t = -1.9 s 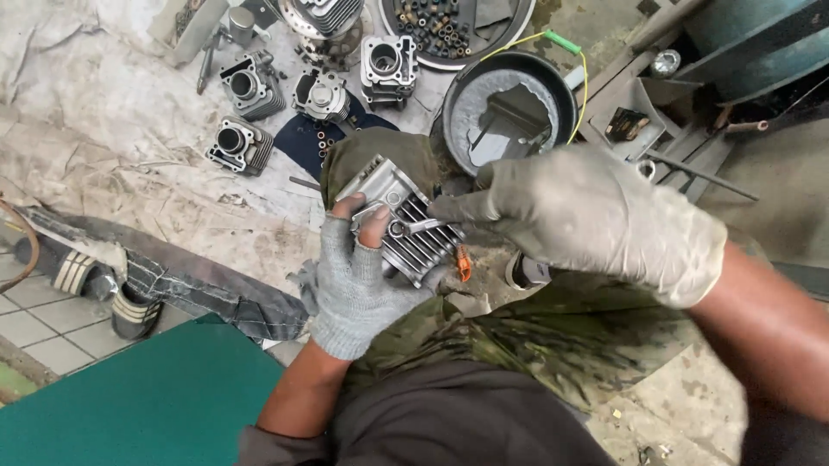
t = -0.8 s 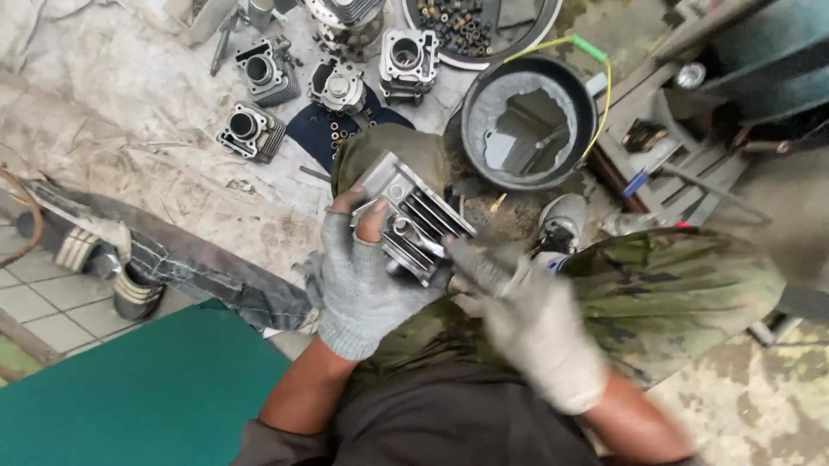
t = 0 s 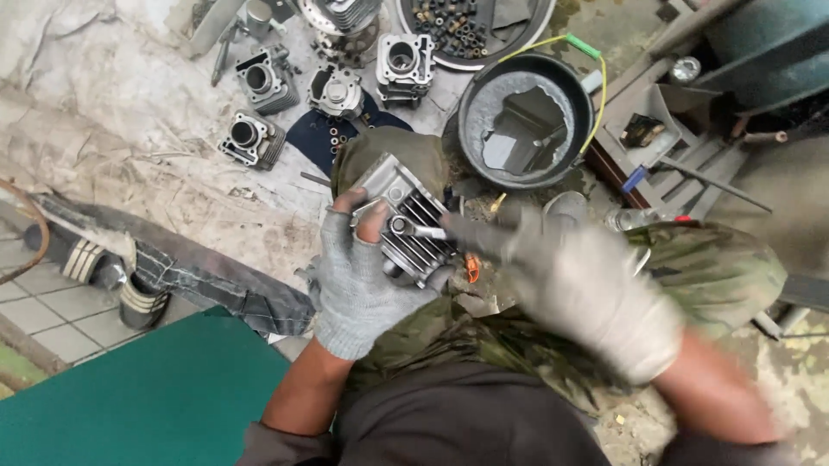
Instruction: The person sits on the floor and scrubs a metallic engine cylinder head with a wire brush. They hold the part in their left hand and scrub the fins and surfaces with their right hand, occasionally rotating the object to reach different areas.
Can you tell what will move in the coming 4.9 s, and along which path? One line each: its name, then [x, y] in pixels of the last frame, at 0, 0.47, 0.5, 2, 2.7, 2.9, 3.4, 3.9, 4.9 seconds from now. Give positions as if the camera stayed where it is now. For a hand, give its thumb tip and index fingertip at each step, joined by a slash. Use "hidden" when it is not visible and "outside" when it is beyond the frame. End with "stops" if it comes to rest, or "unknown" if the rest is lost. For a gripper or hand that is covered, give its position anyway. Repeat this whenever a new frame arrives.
finned metal engine cylinder: [405, 220] [404, 209] [405, 211] [411, 224] [415, 222] [395, 227] [375, 228] stops
silver offset ring wrench: [440, 234] [426, 243] [427, 246] [443, 214] [443, 286] [475, 269] [410, 219] [399, 230] [413, 249]
left hand: [443, 262]/[384, 205] [436, 251]/[362, 187] [440, 252]/[369, 191] [441, 274]/[410, 215] [435, 251]/[409, 218] [428, 273]/[367, 203] [414, 271]/[343, 210] [411, 272]/[336, 207] [421, 268]/[341, 206]
right hand: [500, 249]/[448, 221] [459, 271]/[438, 230] [459, 274]/[442, 232] [485, 192]/[523, 190] [464, 298]/[476, 294] [493, 286]/[476, 261] [477, 213]/[423, 199] [465, 240]/[409, 217] [450, 277]/[421, 233]

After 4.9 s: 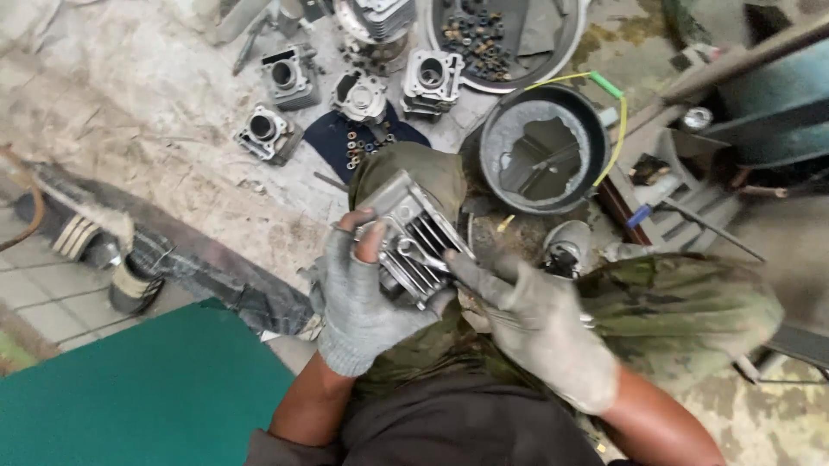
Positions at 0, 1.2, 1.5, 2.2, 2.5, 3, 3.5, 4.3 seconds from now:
left hand: [447, 285]/[379, 218] [445, 284]/[380, 220] [451, 284]/[395, 225] [452, 287]/[400, 232] [455, 287]/[395, 225] [453, 290]/[407, 232] [445, 287]/[389, 223] [449, 288]/[411, 226]
right hand: [474, 295]/[452, 251] [474, 290]/[457, 250] [536, 245]/[450, 224] [529, 261]/[467, 241] [532, 243]/[456, 228] [511, 273]/[467, 244] [458, 300]/[453, 261] [511, 290]/[466, 259]

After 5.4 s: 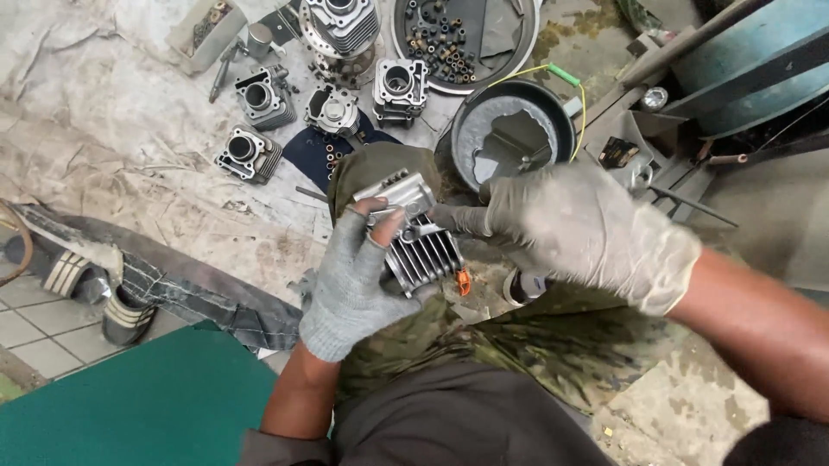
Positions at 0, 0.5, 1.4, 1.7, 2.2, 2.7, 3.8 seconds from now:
finned metal engine cylinder: [409, 234] [410, 239] [405, 235] [408, 235] [369, 242] [360, 249] [256, 305]
silver offset ring wrench: [438, 228] [449, 272] [439, 243] [435, 279] [456, 210] [411, 244] [428, 188]
left hand: [433, 279]/[396, 212] [436, 280]/[411, 218] [431, 287]/[388, 218] [429, 286]/[406, 229] [396, 290]/[330, 218] [355, 264]/[344, 243] [240, 331]/[163, 298]
right hand: [516, 226]/[479, 215] [471, 281]/[454, 257] [474, 258]/[455, 243] [451, 298]/[443, 285] [451, 237]/[454, 211] [403, 262]/[396, 245] [437, 212]/[434, 202]

